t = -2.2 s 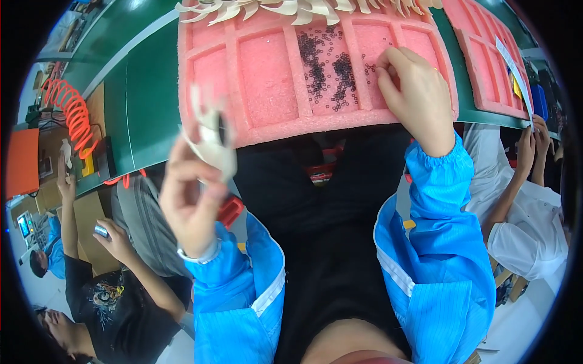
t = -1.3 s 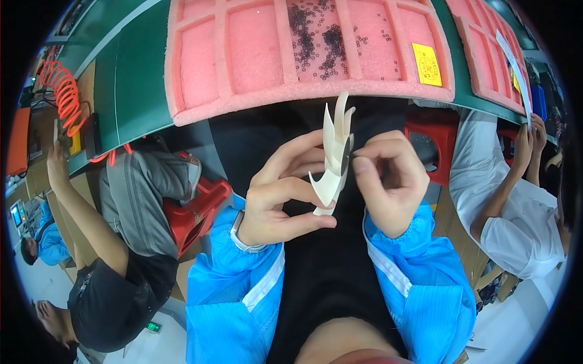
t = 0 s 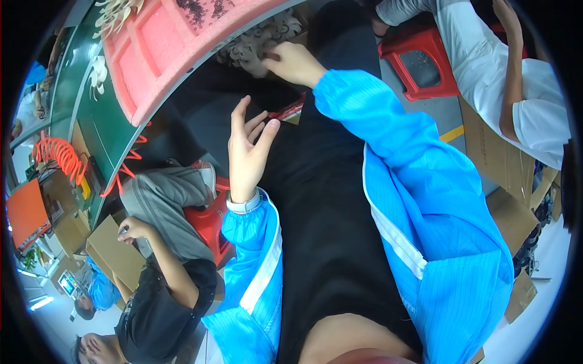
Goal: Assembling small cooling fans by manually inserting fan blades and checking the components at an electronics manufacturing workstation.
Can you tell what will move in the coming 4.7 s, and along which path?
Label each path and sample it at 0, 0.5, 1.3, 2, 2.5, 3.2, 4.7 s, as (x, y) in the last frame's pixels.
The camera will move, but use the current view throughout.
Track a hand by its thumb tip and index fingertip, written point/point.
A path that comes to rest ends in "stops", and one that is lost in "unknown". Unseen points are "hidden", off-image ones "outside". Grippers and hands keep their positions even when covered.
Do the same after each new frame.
white plastic fan blade: (97, 76) (97, 76) (103, 76) (205, 89) (242, 94) (280, 91) hidden
left hand: (280, 121)/(261, 100) (294, 133)/(286, 111) (111, 81)/(101, 81) (209, 145)/(190, 109) (266, 160)/(229, 117) (301, 140)/(271, 100) (107, 89)/(98, 85)
right hand: (265, 64)/(268, 60) (272, 82)/(270, 81) outside outside (263, 84)/(255, 79) (287, 100)/(286, 97) outside

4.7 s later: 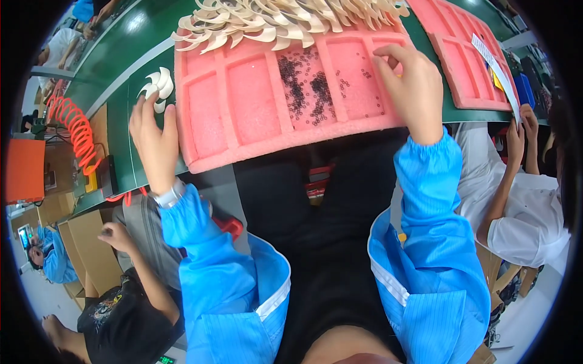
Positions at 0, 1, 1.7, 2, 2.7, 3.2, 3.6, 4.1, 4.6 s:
white plastic fan blade: (159, 87) (288, 199) (338, 225) (308, 192) hidden hidden hidden hidden hidden
left hand: (164, 107)/(155, 95) (271, 260)/(265, 187) (341, 258)/(335, 231) (322, 226)/(309, 191) (300, 218)/(287, 192) (244, 184)/(219, 175) (241, 176)/(216, 169) (243, 172)/(218, 164) (242, 175)/(217, 168)
right hand: (377, 62)/(381, 57) (316, 185)/(317, 179) (344, 224)/(345, 218) (315, 189)/(315, 185) (293, 148)/(293, 139) (272, 109)/(268, 100) (264, 98)/(261, 93) (258, 100)/(258, 94) (257, 97)/(254, 92)

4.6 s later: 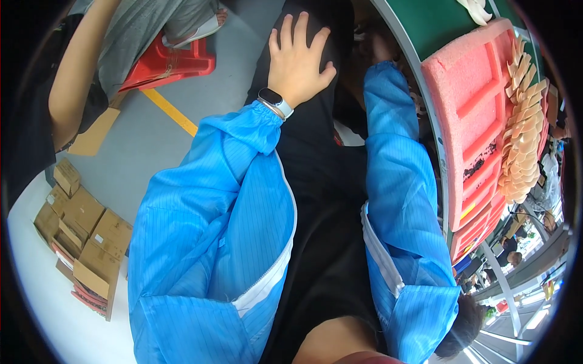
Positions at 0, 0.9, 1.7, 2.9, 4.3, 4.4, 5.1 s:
white plastic fan blade: (475, 9) (475, 9) (475, 9) (475, 9) (475, 9) (475, 9) outside
left hand: (327, 62)/(326, 31) (329, 63)/(329, 33) (325, 64)/(325, 33) (323, 66)/(322, 34) (319, 58)/(325, 39) (326, 61)/(335, 54) outside
right hand: (370, 31)/(372, 26) (381, 43)/(386, 38) (377, 48)/(385, 43) (371, 54)/(383, 52) (364, 126)/(365, 114) (380, 149)/(387, 136) (426, 206)/(441, 194)

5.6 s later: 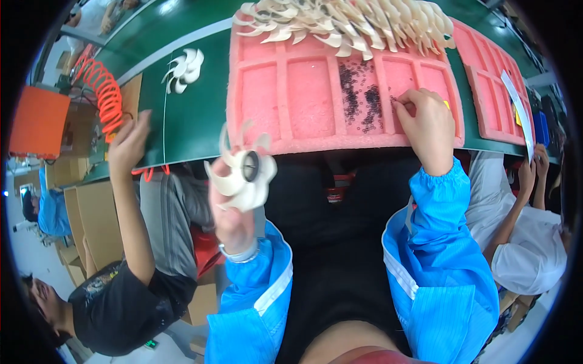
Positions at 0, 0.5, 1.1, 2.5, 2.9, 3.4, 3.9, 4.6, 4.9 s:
white plastic fan blade: (246, 167) (278, 174) (310, 186) (329, 193) hidden hidden hidden hidden hidden
left hand: (226, 210)/(222, 149) (272, 225)/(260, 142) (317, 254)/(296, 168) (313, 230)/(313, 186) (350, 350)/(348, 340) (388, 355)/(388, 343) (366, 322)/(363, 314) (286, 168)/(289, 166) (284, 166)/(286, 165)
right hand: (402, 105)/(406, 103) (400, 104)/(402, 103) (324, 187)/(326, 180) (337, 195)/(335, 191) (309, 143)/(311, 131) (339, 164)/(338, 159) (336, 133)/(334, 129) (329, 118)/(329, 101) (322, 126)/(318, 107)

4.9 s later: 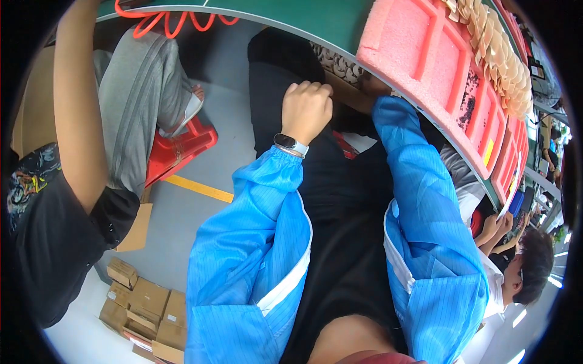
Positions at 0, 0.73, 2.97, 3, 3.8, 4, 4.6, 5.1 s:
white plastic fan blade: hidden hidden outside outside (472, 158) (467, 163) (466, 162) (497, 128)
left hand: (324, 95)/(327, 96) (312, 93)/(314, 93) outside outside (477, 211)/(452, 109) (453, 227)/(462, 126) (446, 229)/(467, 133) (471, 141)/(501, 115)
right hand: (357, 78)/(366, 60) (357, 62)/(364, 50) (473, 145)/(477, 135) (475, 137)/(478, 129) (462, 157)/(477, 156) (459, 167)/(475, 165) (465, 163)/(473, 160) (494, 174)/(494, 170)

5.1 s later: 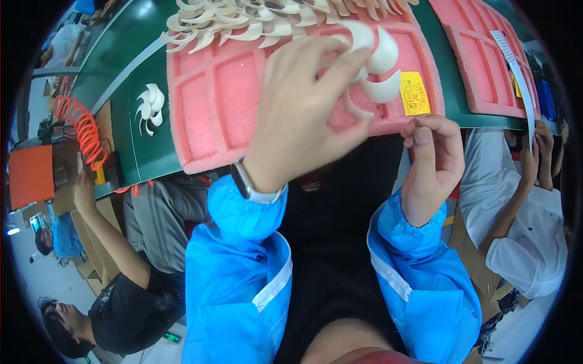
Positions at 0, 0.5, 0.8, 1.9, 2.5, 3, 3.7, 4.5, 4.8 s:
white plastic fan blade: (366, 68) (252, 87) (231, 152) (298, 180) (310, 199) (306, 196) hidden hidden hidden
white plastic fan blade: hidden hidden (154, 97) (154, 97) (154, 97) (154, 97) (157, 90) (159, 83) (156, 80)
left hand: (347, 120)/(346, 50) (236, 134)/(236, 61) (194, 206)/(222, 119) (328, 232)/(283, 171) (329, 237)/(306, 202) (321, 234)/(303, 188) (270, 218)/(255, 193) (167, 77)/(150, 67) (162, 73)/(146, 63)
right hand: (417, 128)/(415, 121) (388, 99)/(391, 94) (353, 103)/(350, 99) (307, 187)/(308, 177) (319, 208)/(320, 201) (316, 199)/(316, 194) (292, 142)/(293, 130) (352, 133)/(343, 111) (361, 63)/(361, 57)

